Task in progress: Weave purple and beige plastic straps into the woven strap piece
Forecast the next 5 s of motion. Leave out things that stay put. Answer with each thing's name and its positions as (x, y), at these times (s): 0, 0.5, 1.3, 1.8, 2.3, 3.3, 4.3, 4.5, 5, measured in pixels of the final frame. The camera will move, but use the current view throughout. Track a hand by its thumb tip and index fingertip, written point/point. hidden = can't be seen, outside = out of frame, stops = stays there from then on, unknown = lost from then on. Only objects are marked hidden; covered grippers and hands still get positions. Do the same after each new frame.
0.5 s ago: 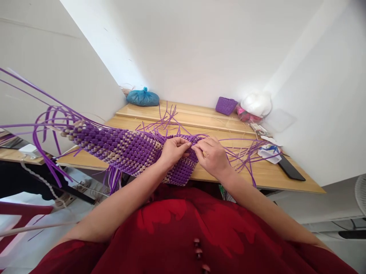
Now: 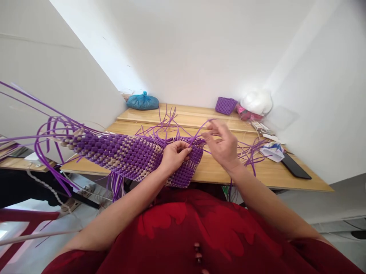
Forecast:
purple plastic strap: (210, 120) (260, 81) (206, 124) (207, 122) (208, 123) (224, 142) (220, 163) (223, 167) (223, 165)
right hand: (204, 132)/(208, 119) (241, 135)/(235, 139) (195, 147)/(194, 153) (188, 148)/(185, 149) (190, 148)/(184, 148) (193, 142)/(190, 144) (186, 138)/(187, 141) (194, 140)/(194, 143) (195, 143)/(194, 147)

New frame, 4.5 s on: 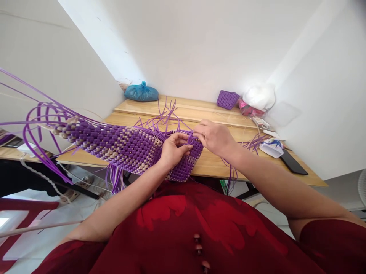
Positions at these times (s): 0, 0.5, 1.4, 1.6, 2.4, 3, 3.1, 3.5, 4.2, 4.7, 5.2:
purple plastic strap: (224, 161) (225, 159) (225, 163) (225, 137) (218, 149) (205, 178) (205, 178) (210, 184) (215, 155) (222, 140) (229, 154)
left hand: (195, 146)/(189, 141) (195, 146)/(190, 143) (194, 144)/(188, 141) (194, 143)/(188, 141) (196, 142)/(190, 147) stops
right hand: (196, 134)/(195, 136) (196, 136)/(196, 141) (195, 137)/(193, 138) (196, 142)/(196, 145) (195, 154)/(197, 162) (194, 153)/(195, 162) (194, 152)/(195, 162) (195, 157)/(198, 166) (191, 166)/(191, 168) (196, 143)/(195, 144) (204, 151)/(204, 151)

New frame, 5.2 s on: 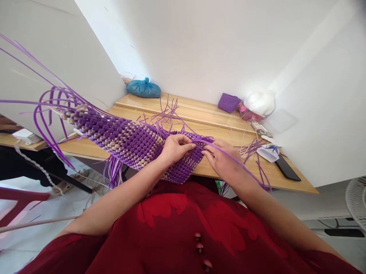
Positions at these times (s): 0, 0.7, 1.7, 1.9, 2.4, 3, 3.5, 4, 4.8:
purple plastic strap: (230, 155) (229, 153) (225, 138) (226, 131) (219, 144) (222, 148) (223, 151) (222, 150) (214, 136)
right hand: (205, 151)/(206, 151) (193, 151)/(188, 154) (194, 142)/(192, 143) (194, 143)/(195, 142) (181, 161)/(191, 170) (192, 100)/(211, 110) (195, 131)/(199, 131) (195, 134)/(197, 139) (182, 134)/(184, 136)

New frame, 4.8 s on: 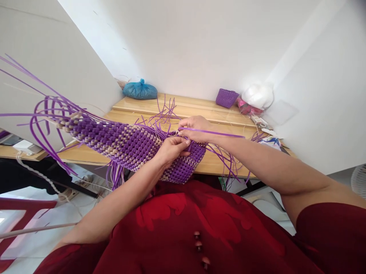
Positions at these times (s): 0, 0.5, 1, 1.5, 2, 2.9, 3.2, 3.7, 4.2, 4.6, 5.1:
purple plastic strap: (212, 132) (213, 137) (223, 151) (200, 175) (202, 174) (199, 177) (220, 177) (229, 124) (233, 132) (217, 150) (223, 149)
left hand: (195, 142)/(190, 146) (195, 141)/(186, 142) (193, 140)/(184, 141) (192, 139)/(184, 140) (192, 138)/(182, 140) (190, 141)/(185, 144) (193, 141)/(187, 143) (195, 140)/(187, 143) (195, 143)/(189, 141) stops
right hand: (180, 133)/(182, 136) (180, 131)/(186, 136) (194, 145)/(206, 155) (188, 149)/(187, 149) (188, 158)/(189, 160) (182, 154)/(183, 157) (196, 144)/(191, 145) (221, 102)/(225, 106) (221, 124)/(220, 121) (193, 140)/(185, 138) (205, 138)/(203, 143)

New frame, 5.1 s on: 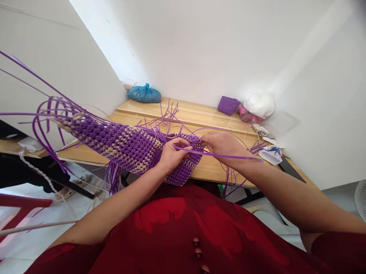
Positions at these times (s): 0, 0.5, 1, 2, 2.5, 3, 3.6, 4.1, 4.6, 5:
purple plastic strap: (223, 156) (221, 149) (216, 161) (221, 151) (225, 161) (236, 154) (213, 153) (213, 156) (207, 163) (217, 158)
right hand: (205, 144)/(203, 148) (193, 136)/(193, 135) (194, 143)/(190, 139) (193, 133)/(195, 136) (205, 135)/(206, 142) (199, 154)/(195, 148) (198, 146)/(202, 154) (199, 149)/(200, 158) (180, 172)/(184, 170) (200, 155)/(198, 153)

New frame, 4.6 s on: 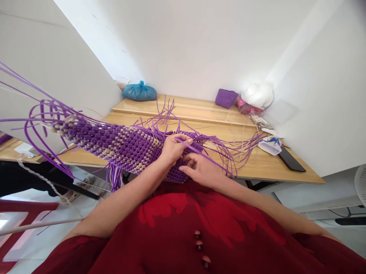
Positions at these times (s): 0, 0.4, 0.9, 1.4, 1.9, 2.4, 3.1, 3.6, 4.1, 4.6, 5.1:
purple plastic strap: (207, 158) (216, 152) (216, 138) (218, 149) (218, 140) (215, 146) (258, 8) (185, 229) (218, 235) (216, 229) (216, 222)
right hand: (181, 168)/(184, 166) (199, 150)/(197, 148) (197, 138)/(199, 142) (203, 149)/(205, 149) (197, 142)/(197, 143) (194, 137)/(196, 133) outside (197, 136)/(197, 140) (185, 133)/(182, 138) (181, 131)/(179, 136) (179, 131)/(181, 136)

